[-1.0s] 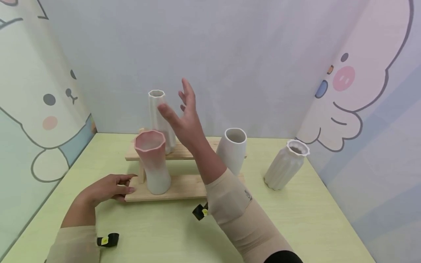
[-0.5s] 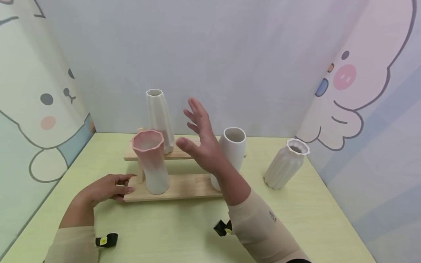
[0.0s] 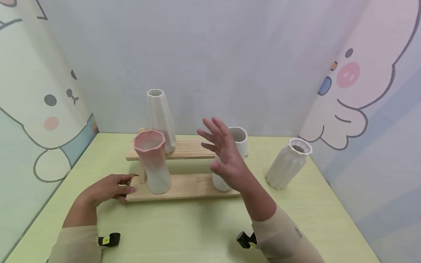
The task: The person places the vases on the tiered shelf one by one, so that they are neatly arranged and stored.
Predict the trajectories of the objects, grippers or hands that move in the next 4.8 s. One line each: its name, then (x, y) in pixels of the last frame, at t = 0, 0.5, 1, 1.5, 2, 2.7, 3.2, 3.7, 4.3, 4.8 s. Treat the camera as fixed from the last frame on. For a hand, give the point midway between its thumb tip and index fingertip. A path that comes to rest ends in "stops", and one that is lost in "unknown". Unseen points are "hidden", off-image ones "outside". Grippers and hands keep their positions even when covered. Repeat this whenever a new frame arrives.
white ribbed vase with scalloped rim: (287, 164) (287, 164) (287, 164) (287, 164) (287, 164) (287, 165) (287, 165) (287, 164) (280, 163) (271, 162)
right hand: (212, 139) (242, 166) (271, 164) (303, 149) (311, 144) (296, 145) (296, 145) (296, 145) (289, 143) (278, 142)

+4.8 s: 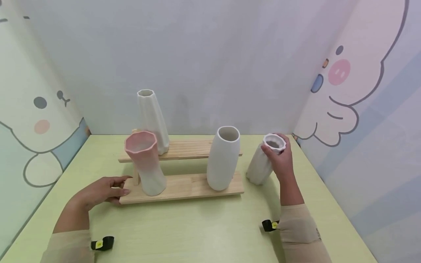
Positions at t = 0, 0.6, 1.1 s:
white ribbed vase with scalloped rim: (263, 161) (261, 159) (267, 131)
right hand: (271, 140) (269, 136) (276, 101)

